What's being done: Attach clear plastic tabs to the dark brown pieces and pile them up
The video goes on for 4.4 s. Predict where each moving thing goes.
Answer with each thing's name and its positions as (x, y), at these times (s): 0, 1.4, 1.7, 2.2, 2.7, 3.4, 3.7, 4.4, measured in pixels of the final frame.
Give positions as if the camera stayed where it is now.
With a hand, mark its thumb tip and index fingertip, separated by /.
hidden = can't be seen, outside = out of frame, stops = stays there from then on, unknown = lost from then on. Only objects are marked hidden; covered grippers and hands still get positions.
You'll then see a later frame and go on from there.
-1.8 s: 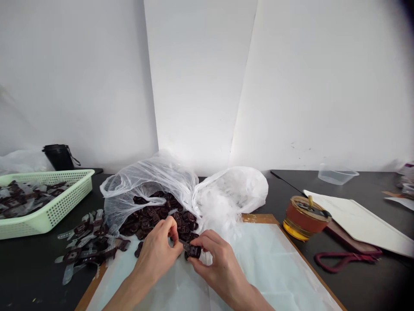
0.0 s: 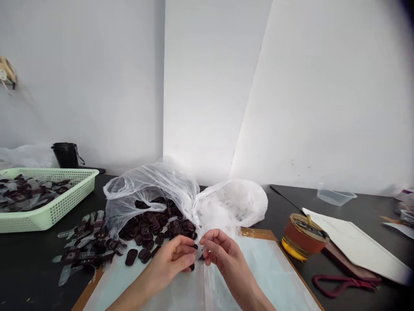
dark brown piece: hidden (188, 267) (186, 263) (188, 257) (191, 257) (191, 251) stops
left hand: (195, 255)/(196, 248) (188, 266)/(191, 269) (186, 274)/(193, 259) (191, 266)/(180, 261) (196, 265)/(190, 253) (192, 247)/(194, 246) (192, 248)/(193, 247) (194, 256)/(196, 243)
right hand: (207, 239)/(206, 240) (202, 245)/(203, 243) (200, 246)/(201, 246) (198, 252)/(197, 258) (199, 255)/(198, 261) (202, 251)/(200, 258) (204, 254)/(200, 260) (198, 253)/(199, 255)

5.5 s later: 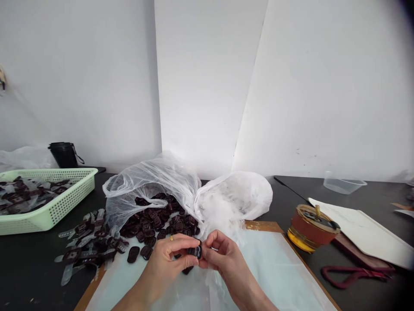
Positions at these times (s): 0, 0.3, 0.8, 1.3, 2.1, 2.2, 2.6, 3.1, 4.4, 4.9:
left hand: (198, 259)/(201, 245) (197, 262)/(203, 248) (194, 260)/(204, 248) (196, 262)/(202, 249) (194, 261)/(205, 251) (195, 262)/(203, 250) (196, 262)/(199, 248) (198, 265)/(198, 250) (202, 254)/(205, 248) (202, 253)/(205, 253)
right hand: (201, 246)/(209, 248) (200, 251)/(204, 250) (199, 249)/(202, 248) (199, 248)/(204, 249) (195, 253)/(203, 252) (196, 254)/(202, 253) (198, 256)/(196, 257) (200, 258)/(195, 261) (205, 259)/(201, 264) (210, 252)/(210, 258)

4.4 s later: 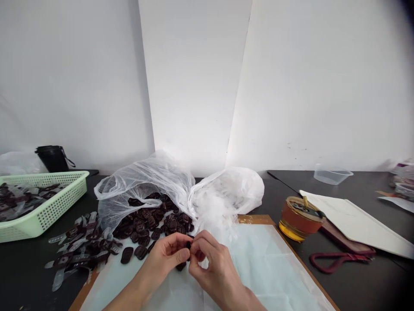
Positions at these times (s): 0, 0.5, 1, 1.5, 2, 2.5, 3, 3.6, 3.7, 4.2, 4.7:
dark brown piece: (188, 246) (190, 252) (187, 253) (186, 252) (185, 252) (188, 250) (189, 247) (190, 254) (190, 257) (189, 255) (187, 248)
clear plastic tab: hidden (194, 248) (190, 243) (178, 261) (177, 263) (180, 261) (186, 258) hidden hidden hidden hidden
left hand: (193, 250)/(197, 243) (193, 249)/(197, 248) (188, 244)/(194, 244) (187, 242)/(192, 242) (186, 242)/(192, 245) (188, 242)/(190, 242) (190, 242)/(189, 242) (189, 249)/(190, 248) (190, 251)/(191, 250) (190, 257)/(190, 253) (189, 257)/(188, 245)
right hand: (197, 254)/(193, 260) (201, 247)/(201, 253) (193, 241)/(195, 241) (190, 245)/(192, 246) (188, 245)/(189, 249) (190, 242)/(189, 248) (193, 241)/(194, 244) (191, 240)/(195, 247) (192, 240)/(196, 246) (191, 241)/(197, 247) (193, 240)/(190, 243)

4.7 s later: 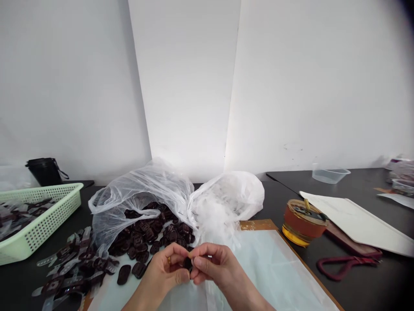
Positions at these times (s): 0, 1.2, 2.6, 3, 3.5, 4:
dark brown piece: (188, 263) (192, 269) (188, 270) (191, 269) (194, 267) (197, 264)
clear plastic tab: hidden hidden hidden (183, 271) (185, 266) (187, 261)
left hand: (191, 274)/(189, 258) (196, 283)/(197, 266) (184, 271)/(188, 252) (182, 265)/(178, 248) (190, 260)/(187, 269) (189, 253)/(182, 268)
right hand: (193, 255)/(191, 258) (195, 270)/(197, 252) (194, 270)/(189, 256) (195, 277)/(186, 267) (199, 271)/(192, 264) (202, 271)/(196, 265)

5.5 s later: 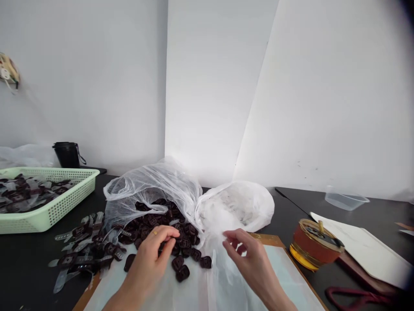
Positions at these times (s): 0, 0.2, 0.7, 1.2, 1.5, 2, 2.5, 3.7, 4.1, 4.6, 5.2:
dark brown piece: (182, 274) (182, 274) (182, 274) (182, 274) (184, 271) (187, 266) (190, 262) (196, 257) (197, 256) (197, 260) (194, 261)
clear plastic tab: (223, 237) (206, 249) (193, 253) (199, 259) (204, 253) (207, 246) (198, 258) (199, 260) (198, 261) hidden hidden
left hand: (174, 238)/(179, 237) (185, 246)/(186, 228) (186, 251)/(189, 250) (192, 260)/(189, 258) (194, 273)/(195, 272) (186, 265)/(191, 266) (192, 256)/(195, 254) (194, 264)/(190, 265) (194, 261)/(190, 263) (196, 268)/(192, 267) (193, 269)/(195, 257)
right hand: (227, 240)/(223, 239) (211, 255)/(205, 253) (203, 259)/(196, 267) (207, 253)/(205, 252) (208, 249)/(204, 243) (214, 244)/(207, 237) (200, 261)/(200, 260) (201, 262)/(204, 261) (201, 263)/(204, 260) (200, 265)/(203, 261) (201, 263)/(202, 255)

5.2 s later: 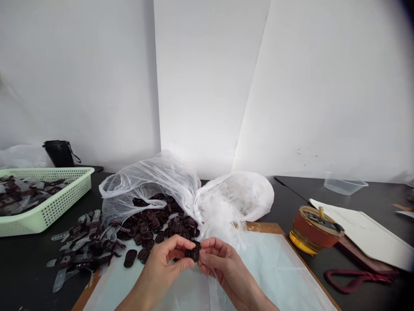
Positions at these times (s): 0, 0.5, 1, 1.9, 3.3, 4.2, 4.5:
left hand: (193, 261)/(195, 250) (193, 265)/(195, 253) (193, 266)/(195, 254) (188, 264)/(197, 257) (184, 258)/(187, 261) (195, 254)/(194, 247) (197, 255)/(196, 248)
right hand: (201, 256)/(202, 248) (201, 258)/(202, 248) (199, 259)/(201, 236) (198, 259)/(200, 240) (192, 261)/(189, 253) (197, 254)/(198, 249) (196, 255)/(199, 256)

